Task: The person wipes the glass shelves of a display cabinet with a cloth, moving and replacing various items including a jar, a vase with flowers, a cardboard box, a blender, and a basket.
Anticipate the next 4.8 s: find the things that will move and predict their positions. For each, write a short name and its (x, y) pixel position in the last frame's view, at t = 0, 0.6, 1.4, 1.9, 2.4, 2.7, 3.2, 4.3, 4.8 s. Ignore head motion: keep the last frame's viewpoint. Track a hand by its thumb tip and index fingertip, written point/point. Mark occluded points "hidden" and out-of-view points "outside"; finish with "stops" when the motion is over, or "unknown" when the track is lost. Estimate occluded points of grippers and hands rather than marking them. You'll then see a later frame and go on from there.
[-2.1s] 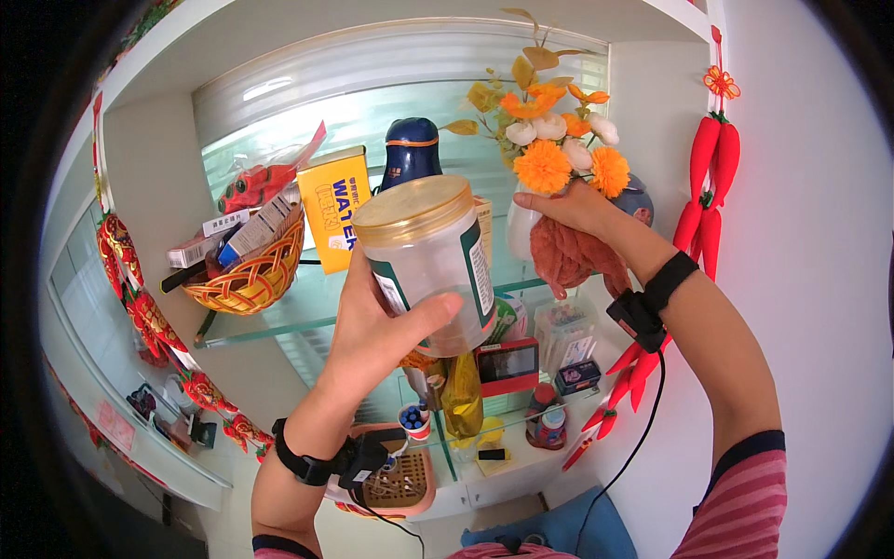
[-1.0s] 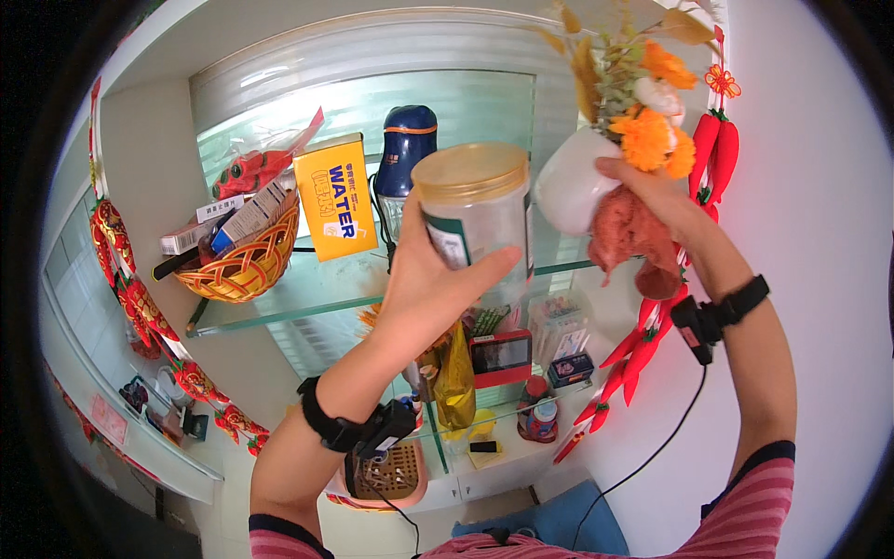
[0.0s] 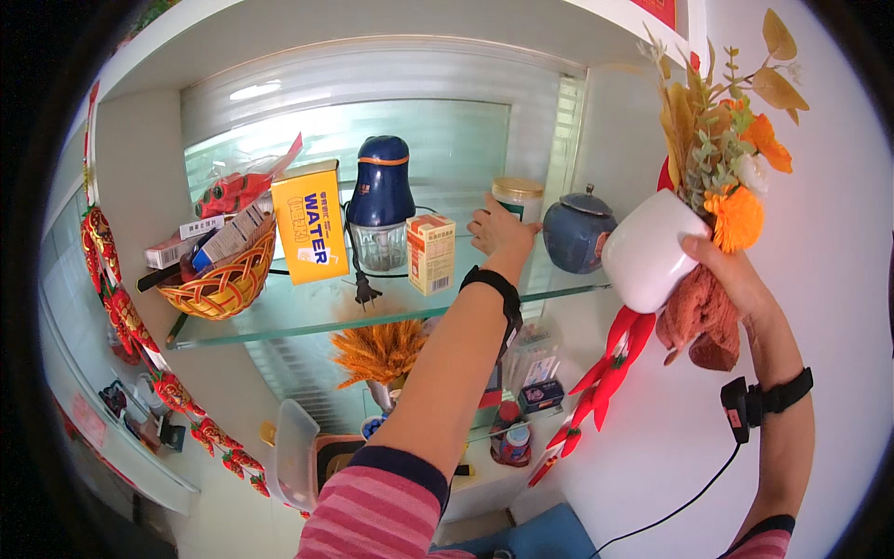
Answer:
clear plastic jar with gold lid: (517, 205) (535, 201) (541, 209) stops
white vase with orange flowers: (680, 217) (667, 244) (619, 232) (628, 235) (669, 249) (675, 260) (676, 269) (684, 287) (685, 271)
reddish-pink cloth: (701, 319) (694, 344) (656, 322) (665, 326) (697, 345) (705, 353) (701, 363) (704, 373) (708, 364)
small cream and orange carton: (432, 253) (432, 253) (433, 256) (488, 203) (539, 145) (547, 158) stops
left hand: (532, 230)/(483, 199) (532, 208)/(515, 211) (438, 247)/(418, 210) (489, 195)/(470, 161) (540, 141)/(514, 112) (551, 155)/(531, 131) (570, 177)/(520, 150) (599, 256)/(550, 196) (535, 168)/(528, 187)
right hand: (685, 238)/(675, 228) (669, 276)/(665, 246) (621, 259)/(619, 239) (634, 262)/(629, 236) (674, 278)/(667, 251) (677, 292)/(672, 262) (678, 302)/(674, 269) (686, 314)/(682, 281) (690, 305)/(684, 275)

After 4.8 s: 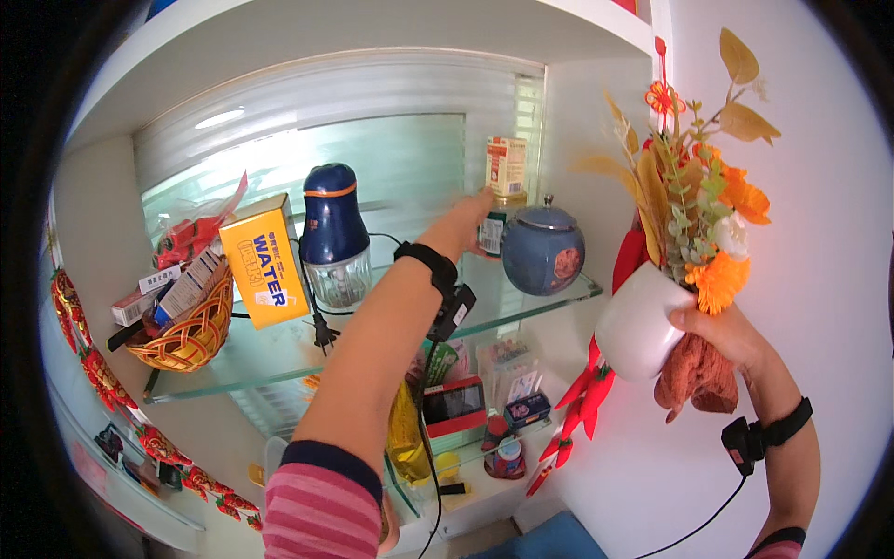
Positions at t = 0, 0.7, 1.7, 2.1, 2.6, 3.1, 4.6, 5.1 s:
clear plastic jar with gold lid: (500, 224) (522, 209) stops
white vase with orange flowers: (665, 279) (676, 287) (680, 295) (649, 283) (466, 220) (455, 230) (450, 219) (450, 219)
reddish-pink cloth: (696, 377) (702, 385) (706, 391) (687, 382) (519, 308) (491, 306) (368, 334) (378, 339)
small cream and orange carton: (506, 166) (529, 169) stops
left hand: (495, 180)/(491, 199) (515, 194)/(526, 212) (562, 264)/(528, 226) (548, 254)/(503, 226) (367, 230)/(368, 224) (298, 254)/(287, 230) (261, 346)/(240, 302) (275, 251)/(264, 196)
right hand: (672, 317)/(663, 282) (680, 323)/(674, 284) (684, 327)/(676, 288) (655, 315)/(649, 281) (448, 246)/(459, 223) (435, 256)/(449, 232) (375, 344)/(370, 323) (382, 347)/(380, 326)

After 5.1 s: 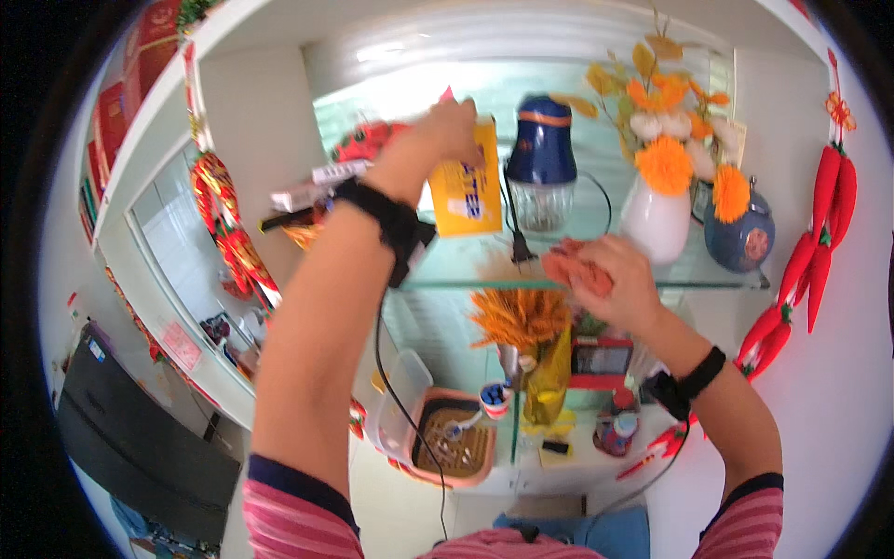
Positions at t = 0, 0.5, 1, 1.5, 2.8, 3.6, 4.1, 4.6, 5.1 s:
reddish-pink cloth: (576, 270) (577, 266) (576, 268) (571, 273) (618, 358) (641, 437) (645, 459) (668, 380) (584, 454)
yellow WATER cardboard box: (465, 179) (462, 175) (465, 179) (467, 179) (563, 212) (619, 288) (622, 313) (575, 421) (529, 438)
left hand: (474, 167)/(466, 115) (463, 168)/(461, 107) (459, 179)/(468, 124) (469, 184)/(487, 110) (544, 238)/(586, 78) (625, 325)/(614, 207) (629, 416)/(622, 347) (571, 487)/(581, 424) (515, 497)/(515, 449)
right hand: (576, 279)/(581, 258) (568, 283)/(580, 259) (568, 284)/(585, 266) (563, 286)/(581, 265) (656, 227)/(590, 207) (685, 321)/(626, 308) (664, 361)/(641, 354) (658, 426)/(671, 364) (574, 451)/(567, 436)

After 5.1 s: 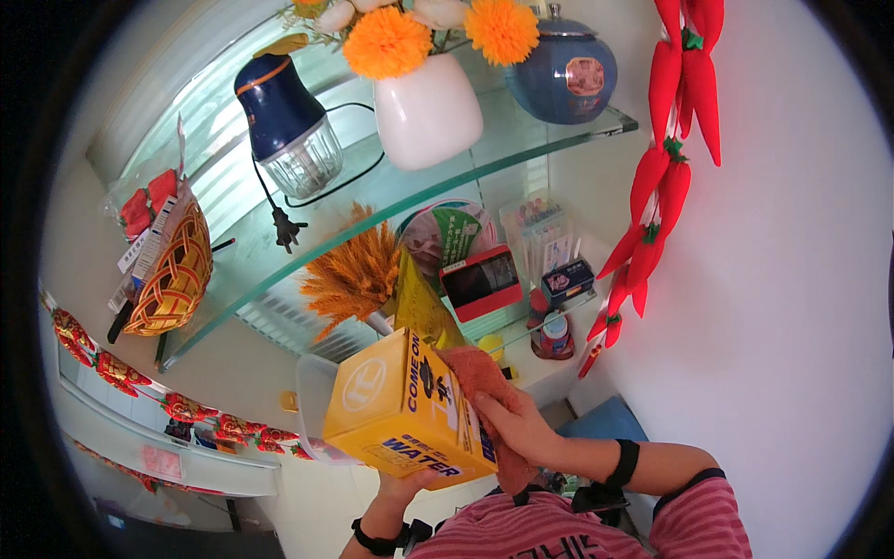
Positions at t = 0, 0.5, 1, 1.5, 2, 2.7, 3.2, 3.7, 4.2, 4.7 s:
reddish-pink cloth: (489, 398) (524, 437) (581, 399) (571, 369) (553, 356) (555, 348) (493, 334) (364, 178) (414, 160) (419, 159)
yellow WATER cardboard box: (409, 412) (440, 398) (509, 354) (510, 306) (502, 303) stops
left hand: (435, 474)/(418, 419) (473, 443)/(451, 411) (531, 395)/(469, 346) (532, 341)/(473, 303) (525, 340)/(470, 299) (514, 349)/(469, 320) (295, 328)/(281, 294) (313, 132)/(247, 137) (334, 124)/(287, 115) (310, 123)/(265, 125)
right hand: (474, 402)/(464, 385) (503, 413)/(493, 419) (572, 396)/(570, 373) (550, 346)/(557, 305) (538, 342)/(547, 309) (549, 340)/(565, 308) (513, 338)/(502, 302) (367, 180)/(367, 155) (434, 161)/(434, 139) (442, 163)/(422, 127)

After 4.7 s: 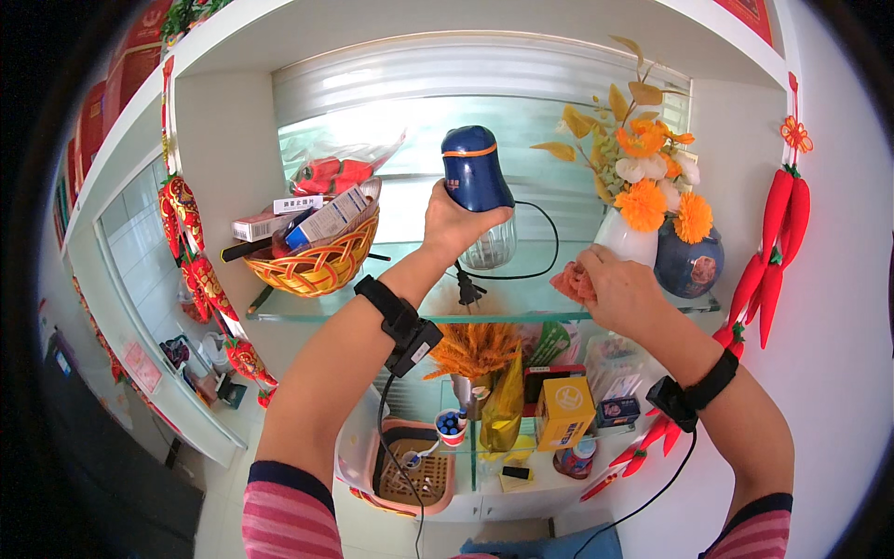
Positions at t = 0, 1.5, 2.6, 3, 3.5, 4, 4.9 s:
reddish-pink cloth: (574, 284) (561, 279) (580, 276) (583, 271) (578, 268) (500, 267) (484, 264)
navy blue electric blender: (479, 197) (346, 296) (373, 380) (362, 371) (357, 364) (340, 368) (325, 377)
left hand: (508, 213)/(459, 186) (336, 324)/(333, 269) (403, 442)/(357, 369) (392, 430)/(347, 362) (383, 421)/(342, 354) (373, 424)/(327, 354) (362, 429)/(311, 366)
right hand: (589, 294)/(587, 262) (549, 265)/(535, 242) (548, 260)/(549, 257) (559, 245)/(561, 243) (548, 243)/(559, 239) (456, 248)/(464, 247) (442, 251)/(450, 247)

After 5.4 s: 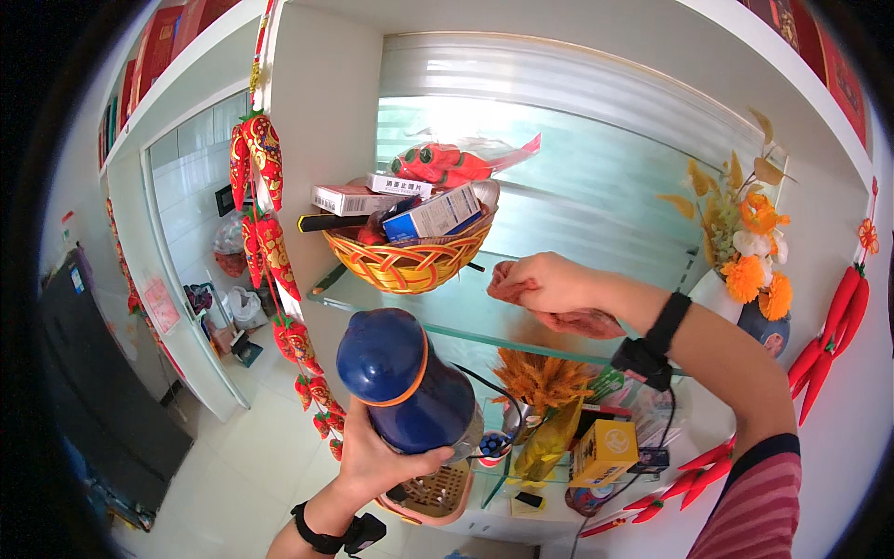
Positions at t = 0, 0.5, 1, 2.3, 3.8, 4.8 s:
reddish-pink cloth: (552, 305) (585, 302) (597, 337) (614, 372) (627, 356) (625, 305)
navy blue electric blender: (412, 387) (415, 387) (409, 391) hidden (481, 391) (458, 400)
right hand: (525, 294)/(514, 293) (565, 285)/(550, 277) (569, 312)/(562, 308) (587, 341)/(570, 334) (639, 326)/(632, 324) (633, 307)/(630, 296)

